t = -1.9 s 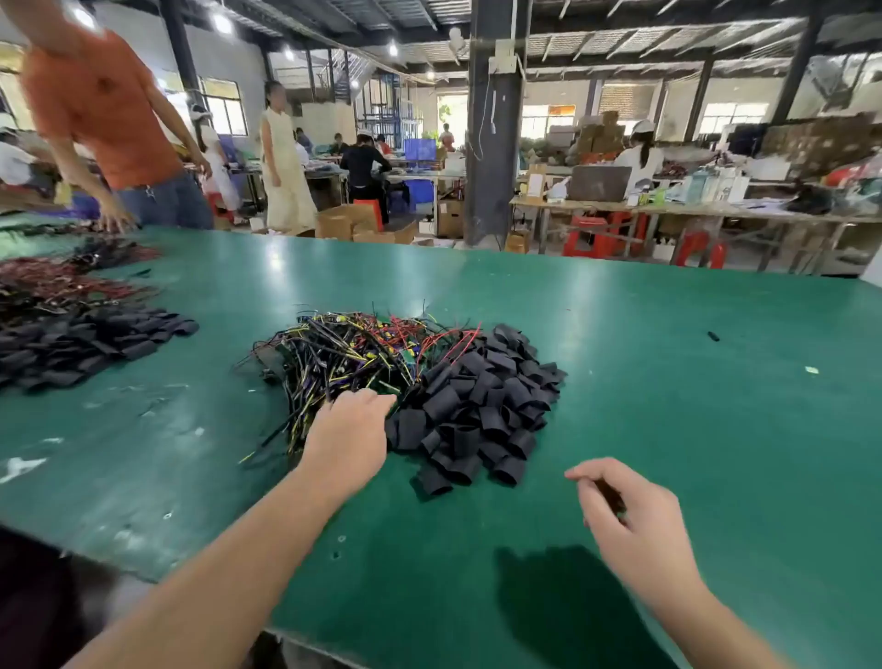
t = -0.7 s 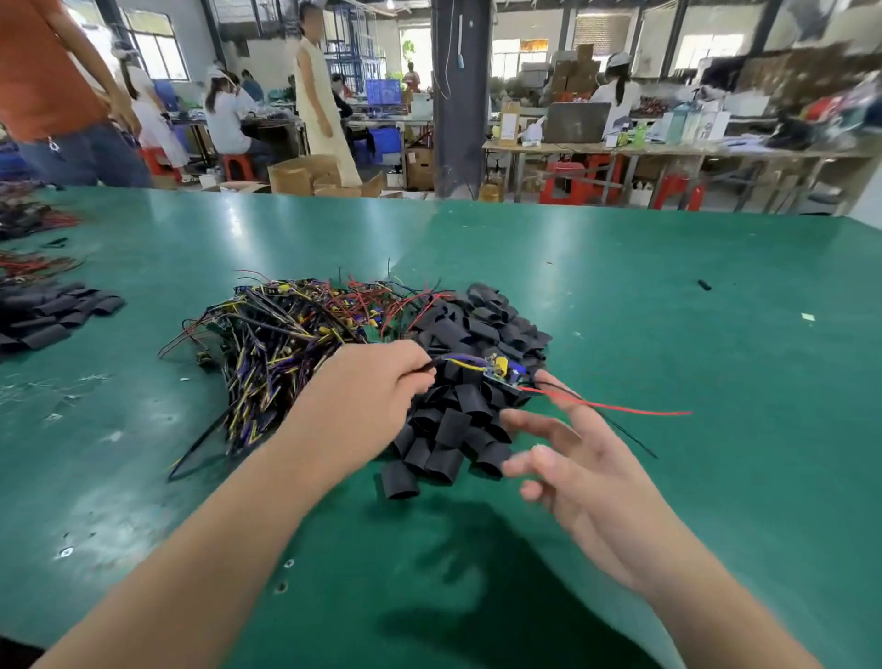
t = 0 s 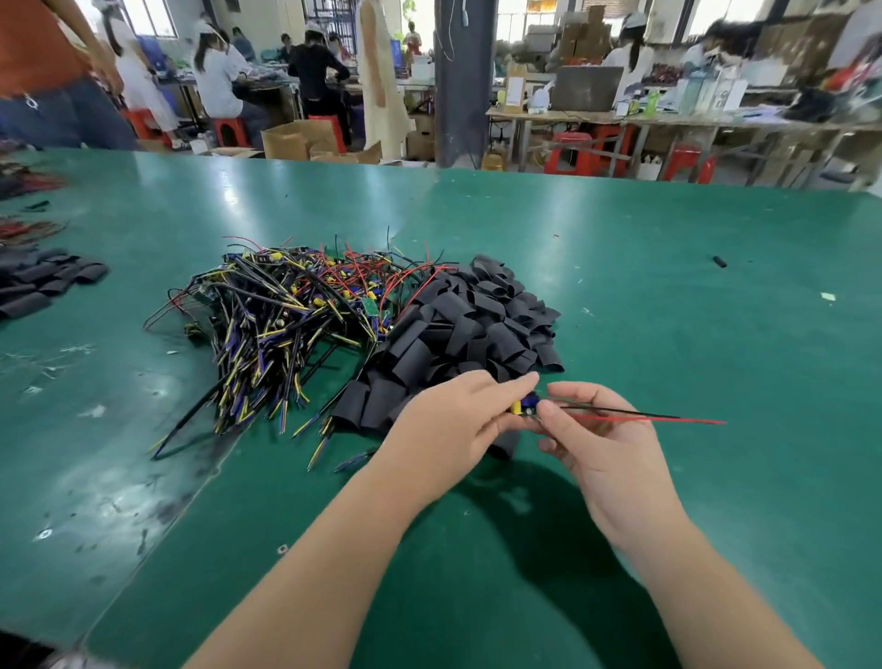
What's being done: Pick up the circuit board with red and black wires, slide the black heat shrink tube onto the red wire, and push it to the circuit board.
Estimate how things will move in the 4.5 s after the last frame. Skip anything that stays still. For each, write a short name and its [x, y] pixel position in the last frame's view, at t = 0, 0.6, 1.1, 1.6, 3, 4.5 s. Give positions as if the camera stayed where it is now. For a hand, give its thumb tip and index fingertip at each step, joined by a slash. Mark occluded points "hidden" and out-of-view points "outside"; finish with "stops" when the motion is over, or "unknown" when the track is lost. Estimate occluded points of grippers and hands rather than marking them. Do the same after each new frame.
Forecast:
small circuit board with wires: [525, 404] [433, 369] [402, 341] [402, 350] [446, 364] [564, 367]
black heat shrink tube: hidden hidden hidden [489, 309] [646, 324] [622, 371]
pile of black heat shrink tubes: [462, 342] [456, 345] [455, 362] [469, 388] stops
left hand: [518, 411]/[532, 364] [433, 377]/[436, 364] [407, 352]/[404, 345] [406, 357]/[407, 349] [439, 371]/[445, 364] [552, 373]/[566, 341]
right hand: [535, 411]/[549, 394] [528, 304]/[531, 279] [448, 285]/[454, 295] [474, 315]/[465, 309] [638, 343]/[642, 316] [614, 397]/[612, 361]

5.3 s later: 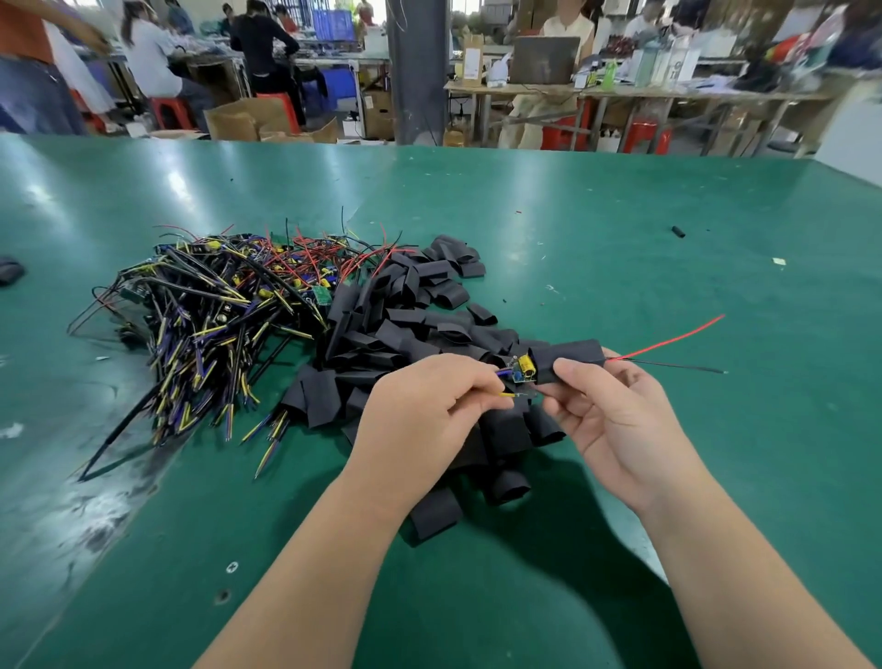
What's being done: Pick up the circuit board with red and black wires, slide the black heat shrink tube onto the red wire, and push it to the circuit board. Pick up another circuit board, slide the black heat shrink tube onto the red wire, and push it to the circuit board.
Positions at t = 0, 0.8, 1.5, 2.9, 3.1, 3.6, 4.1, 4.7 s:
small circuit board with wires: [525, 368] [527, 383] [692, 378] [695, 368] stops
black heat shrink tube: [566, 361] [529, 382] [692, 378] [695, 368] stops
small circuit board with wires: hidden hidden hidden hidden hidden [310, 216] [521, 361] [469, 362]
left hand: [499, 391]/[494, 386] [503, 397]/[495, 399] [366, 349]/[364, 323] [288, 302]/[234, 286] [284, 311]/[244, 302] [297, 302]/[357, 272] [456, 398]/[469, 389] [464, 376]/[464, 351]
right hand: [559, 369]/[559, 351] [519, 403]/[516, 366] [711, 384]/[708, 362] [612, 382]/[604, 356] [612, 381]/[604, 355] [611, 376]/[595, 357] [559, 357]/[541, 338] [490, 440]/[507, 422]

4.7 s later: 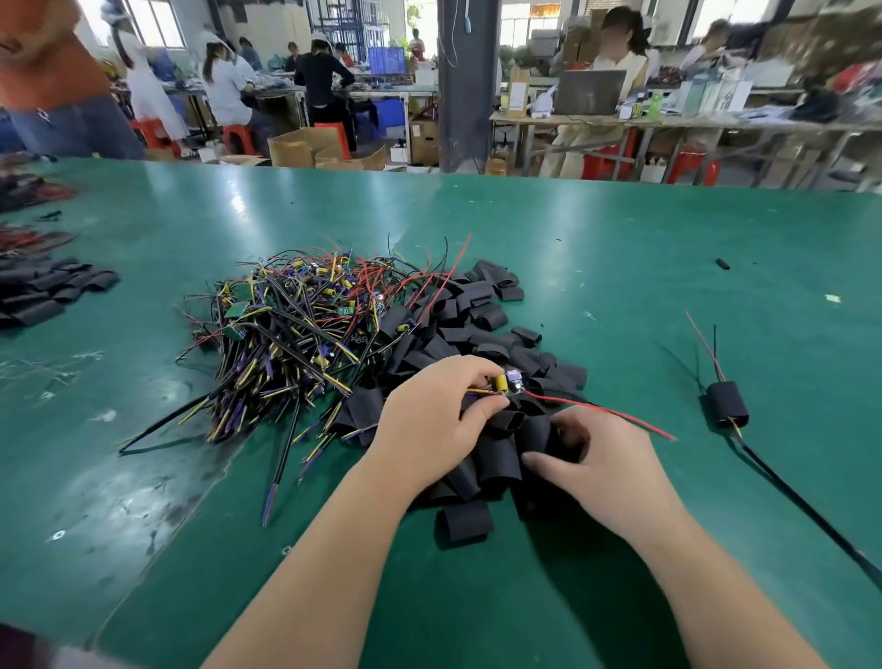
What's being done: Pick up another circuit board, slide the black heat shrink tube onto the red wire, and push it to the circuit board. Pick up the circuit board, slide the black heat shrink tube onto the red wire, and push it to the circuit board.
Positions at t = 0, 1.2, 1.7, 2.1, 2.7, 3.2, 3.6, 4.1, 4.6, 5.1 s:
small circuit board with wires: [507, 382] [466, 349] [520, 382] [531, 399] [561, 417] [538, 423] [651, 350] [699, 400] [703, 400] [706, 399]
black heat shrink tube: [562, 441] [690, 349] [595, 375] [573, 391] [571, 415] [539, 422] [652, 349] [699, 400] [703, 399] [706, 399]
left hand: [501, 395]/[503, 371] [457, 360]/[450, 345] [507, 401]/[514, 373] [528, 417]/[524, 389] [525, 438]/[511, 382] [513, 439]/[488, 403] [505, 393]/[476, 377] [364, 325]/[365, 307] [332, 317]/[301, 293] [501, 455]/[498, 441]
right hand: [523, 457]/[541, 442] [693, 357]/[681, 340] [587, 396]/[594, 354] [571, 406]/[566, 375] [560, 439]/[564, 392] [524, 446]/[519, 404] [652, 359]/[660, 344] [705, 406]/[693, 386] [648, 408]/[636, 387] [598, 384]/[550, 369]

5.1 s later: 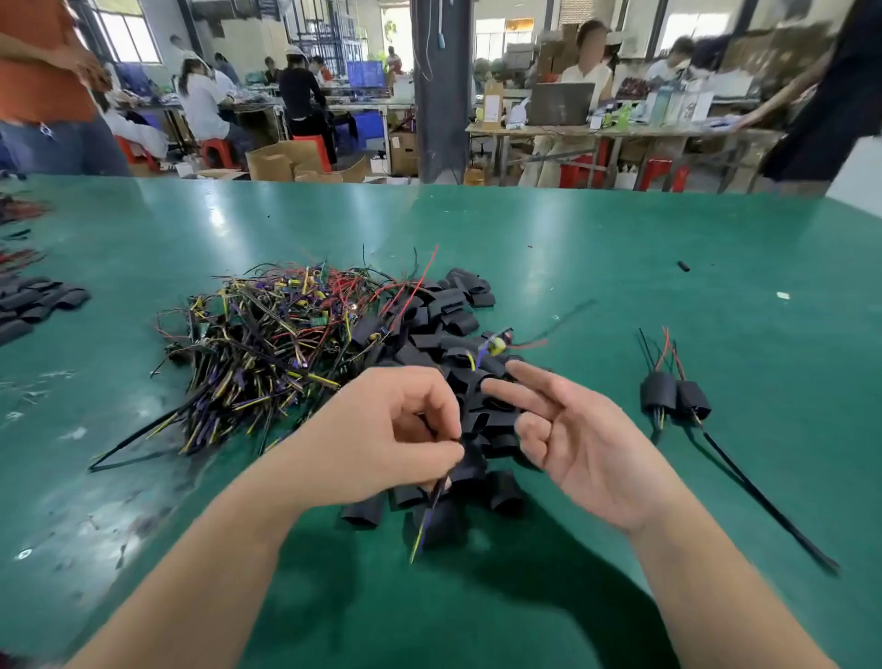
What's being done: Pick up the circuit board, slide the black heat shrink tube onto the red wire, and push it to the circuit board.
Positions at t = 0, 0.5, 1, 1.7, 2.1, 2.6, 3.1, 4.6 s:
small circuit board with wires: [493, 346] [519, 380] [504, 414] [448, 378] [465, 424] [463, 432] [445, 400] hidden
black heat shrink tube: hidden hidden hidden [526, 409] [619, 365] [614, 368] [625, 362] [572, 372]
left hand: [457, 452]/[451, 439] [485, 400]/[494, 413] [487, 418]/[494, 408] [430, 385]/[436, 391] [437, 424]/[443, 433] [438, 435]/[440, 439] [422, 403]/[425, 420] [503, 399]/[511, 434]
right hand: [548, 382]/[506, 370] [536, 387]/[529, 369] [502, 408]/[519, 379] [508, 432]/[542, 434] [637, 355]/[626, 352] [628, 349]/[601, 348] [650, 339]/[592, 338] [587, 355]/[549, 343]

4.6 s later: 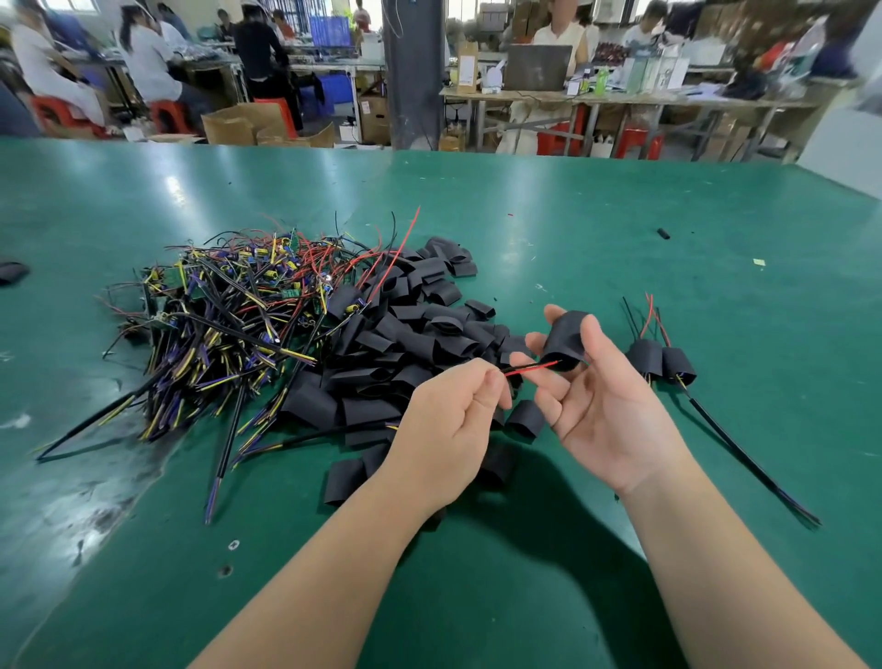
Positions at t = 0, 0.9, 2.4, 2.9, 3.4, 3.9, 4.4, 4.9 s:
small circuit board with wires: hidden [489, 400] [502, 366] [499, 370] [502, 380] [635, 359] stops
black heat shrink tube: [566, 339] [622, 317] [550, 346] [540, 353] [505, 378] [635, 359] stops
left hand: [494, 369]/[502, 406] [489, 423]/[480, 393] [461, 371]/[476, 381] [466, 379]/[482, 382] [469, 382]/[451, 346] [393, 354]/[401, 348] [287, 299]/[256, 277] [331, 288]/[306, 252]
right hand: [582, 321]/[542, 310] [614, 319]/[613, 308] [553, 347]/[540, 333] [544, 347]/[533, 340] [496, 382]/[495, 332] [661, 368]/[660, 348] [608, 383]/[609, 356] [583, 371]/[569, 358]

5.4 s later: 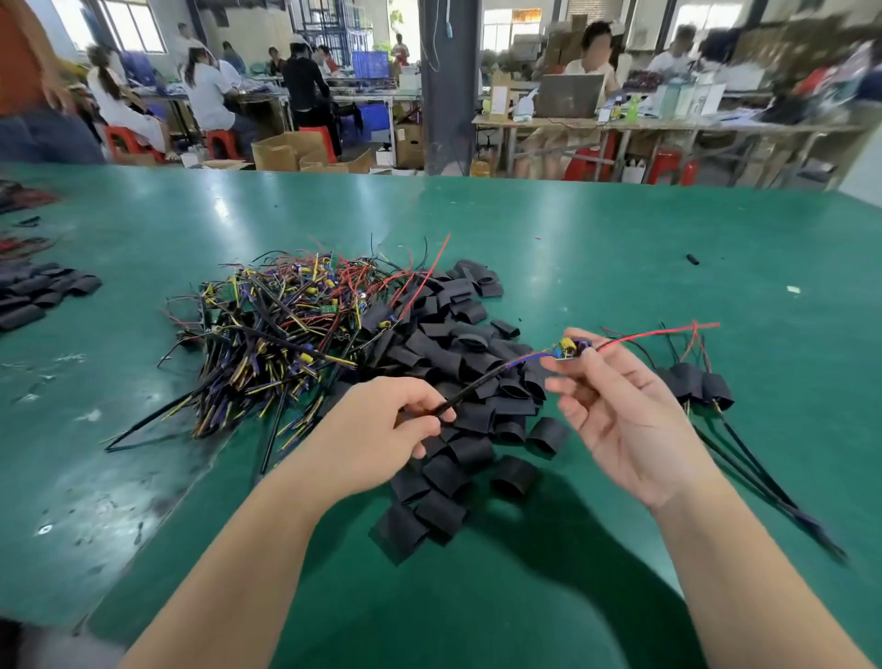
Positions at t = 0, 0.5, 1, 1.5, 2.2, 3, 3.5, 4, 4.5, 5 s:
small circuit board with wires: [571, 348] [515, 387] [503, 389] [438, 344] [415, 344] [424, 350] [458, 383] [476, 408] [466, 399] [464, 392]
black heat shrink tube: hidden hidden hidden hidden hidden [446, 375] [579, 350] [626, 357] [636, 350] [619, 344]
left hand: [433, 419]/[454, 423] [475, 373]/[490, 379] [476, 384]/[489, 384] [410, 350]/[423, 361] [389, 350]/[405, 360] [395, 356]/[412, 370] [428, 376]/[439, 394] [447, 396]/[455, 412] [437, 388]/[447, 405] [432, 385]/[443, 409]
right hand: [584, 357]/[567, 334] [516, 406]/[508, 369] [503, 408]/[499, 376] [381, 571]/[351, 524] [464, 405]/[460, 363] [425, 388]/[438, 373] [610, 342]/[612, 345] [644, 339]/[627, 346] [669, 323]/[631, 338] [649, 329]/[629, 312]

